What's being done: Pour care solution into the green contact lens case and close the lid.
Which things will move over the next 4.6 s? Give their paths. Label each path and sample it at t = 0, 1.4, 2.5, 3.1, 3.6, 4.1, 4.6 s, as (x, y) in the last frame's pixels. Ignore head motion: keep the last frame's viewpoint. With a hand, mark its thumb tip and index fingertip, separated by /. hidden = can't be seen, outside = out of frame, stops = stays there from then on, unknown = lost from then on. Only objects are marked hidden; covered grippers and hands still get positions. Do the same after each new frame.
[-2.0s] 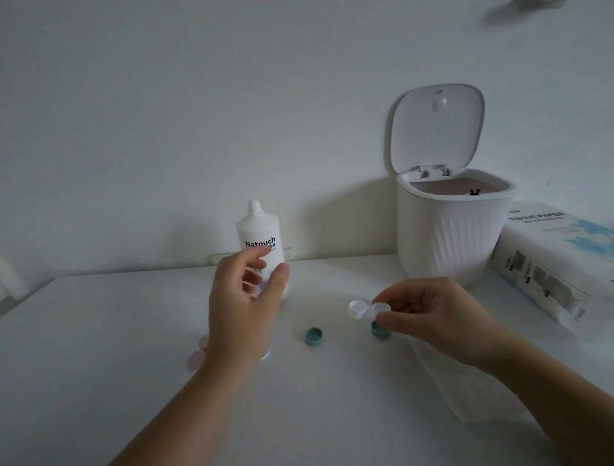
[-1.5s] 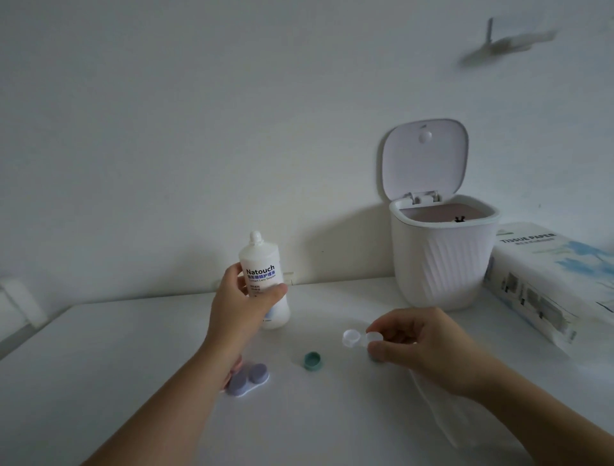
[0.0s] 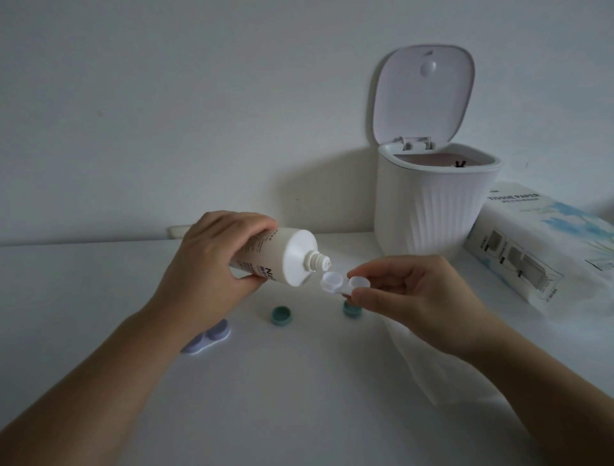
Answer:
white lens solution bottle: (266, 252) (269, 247) (267, 245) (267, 246) (267, 243) (262, 231) (263, 232)
clear contact lens case base: (345, 284) (342, 290) (340, 290) (340, 290) (341, 289) (340, 316) (338, 347)
left hand: (265, 275)/(272, 228) (254, 267)/(272, 224) (251, 267)/(271, 227) (251, 268)/(272, 226) (268, 271)/(271, 218) (273, 261)/(256, 210) (276, 265)/(257, 213)
right hand: (355, 295)/(349, 280) (349, 299)/(345, 284) (347, 299)/(343, 285) (347, 298)/(345, 285) (351, 297)/(347, 278) (349, 324)/(350, 315) (349, 351)/(341, 335)

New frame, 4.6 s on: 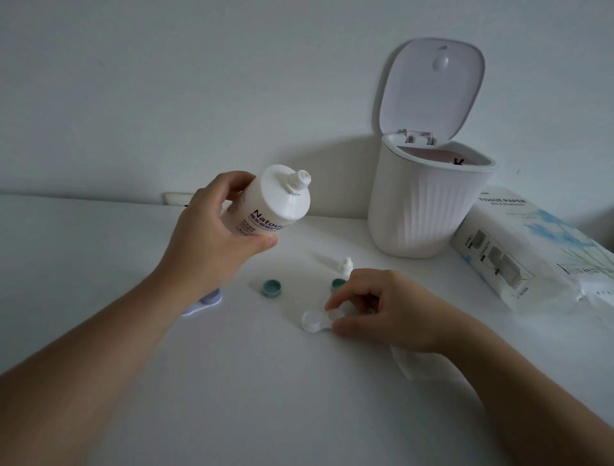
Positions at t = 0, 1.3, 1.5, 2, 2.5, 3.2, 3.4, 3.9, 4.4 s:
white lens solution bottle: (263, 206) (268, 219) (267, 225) (262, 233) (268, 231) stops
clear contact lens case base: (323, 321) (310, 318) (316, 310) (333, 285) (336, 280) stops
left hand: (272, 239)/(259, 186) (270, 247)/(270, 197) (265, 251)/(271, 202) (257, 252)/(272, 209) (259, 248)/(279, 209) (254, 246)/(279, 210) stops
right hand: (333, 325)/(328, 310) (313, 332)/(314, 312) (320, 322)/(319, 305) (342, 296)/(338, 289) (342, 291)/(340, 284) stops

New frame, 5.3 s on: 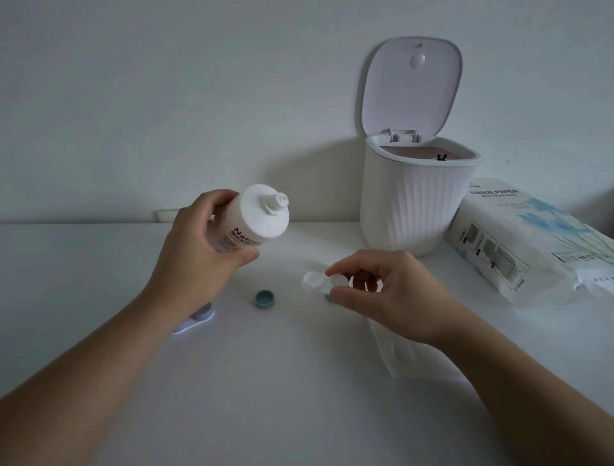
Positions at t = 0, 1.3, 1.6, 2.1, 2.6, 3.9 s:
white lens solution bottle: (244, 221) (256, 240) (255, 239) (256, 238) (256, 238) (247, 225)
left hand: (255, 250)/(244, 204) (244, 258)/(265, 220) (241, 258)/(264, 219) (239, 257)/(265, 219) (238, 255)/(265, 218) (264, 244)/(240, 205)

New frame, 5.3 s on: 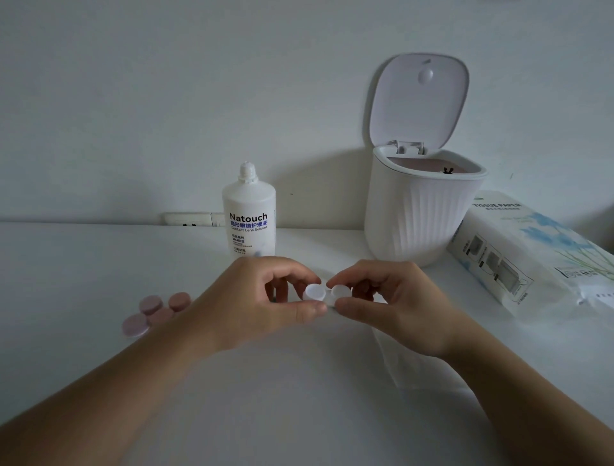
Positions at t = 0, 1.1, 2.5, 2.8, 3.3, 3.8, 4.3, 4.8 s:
clear contact lens case base: (328, 293) (323, 310) (319, 298) (320, 300) (321, 300) stops
left hand: (324, 308)/(321, 287) (314, 317)/(318, 304) (315, 304)/(313, 297) (316, 308)/(315, 299) (316, 306)/(313, 301) (316, 304)/(313, 300) (318, 302)/(314, 296) (317, 299)/(314, 293)
right hand: (337, 304)/(330, 289) (334, 308)/(338, 290) (335, 307)/(321, 282) (324, 319)/(331, 290) (320, 314)/(332, 296) (324, 314)/(333, 288) (328, 317)/(325, 280) (330, 314)/(328, 283)

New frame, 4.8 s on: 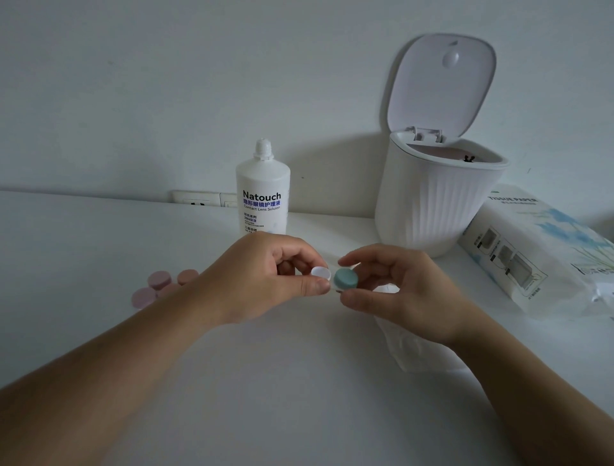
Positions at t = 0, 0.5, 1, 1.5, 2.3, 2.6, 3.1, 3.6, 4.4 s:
green lens case cap: hidden hidden hidden hidden (297, 267) (309, 246) (323, 271) stops
left hand: (329, 283)/(325, 276) (329, 283)/(325, 277) (334, 285)/(326, 276) (326, 306)/(325, 271) (302, 272)/(322, 248) (319, 256)/(314, 244) (332, 286)/(321, 264) (333, 289)/(323, 266) (329, 290)/(332, 253)

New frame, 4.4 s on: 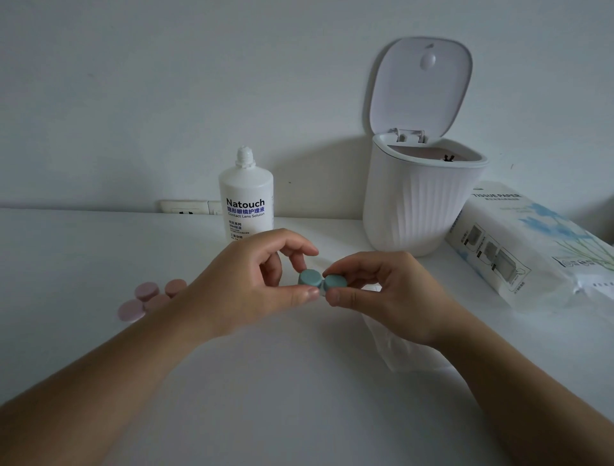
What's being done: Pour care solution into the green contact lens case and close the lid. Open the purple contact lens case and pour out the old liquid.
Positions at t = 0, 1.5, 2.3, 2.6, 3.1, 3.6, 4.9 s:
clear contact lens case base: (322, 284) (322, 286) (316, 298) (317, 302) (317, 307) (322, 292) (321, 290)
green lens case cap: (310, 278) (310, 280) (304, 292) (306, 297) (306, 304) (313, 286) (312, 285)
green lens case cap: (335, 282) (334, 283) (328, 295) (330, 300) (329, 303) (332, 288) (332, 283)
left hand: (316, 294)/(316, 257) (318, 293)/(306, 277) (318, 313)/(314, 293) (317, 316)/(313, 296) (314, 316)/(307, 299) (269, 306)/(262, 293) (310, 346)/(305, 317)
right hand: (326, 295)/(323, 279) (326, 298)/(322, 280) (322, 310)/(313, 293) (324, 317)/(319, 295) (322, 312)/(327, 298) (326, 290)/(332, 281) (310, 332)/(319, 317)

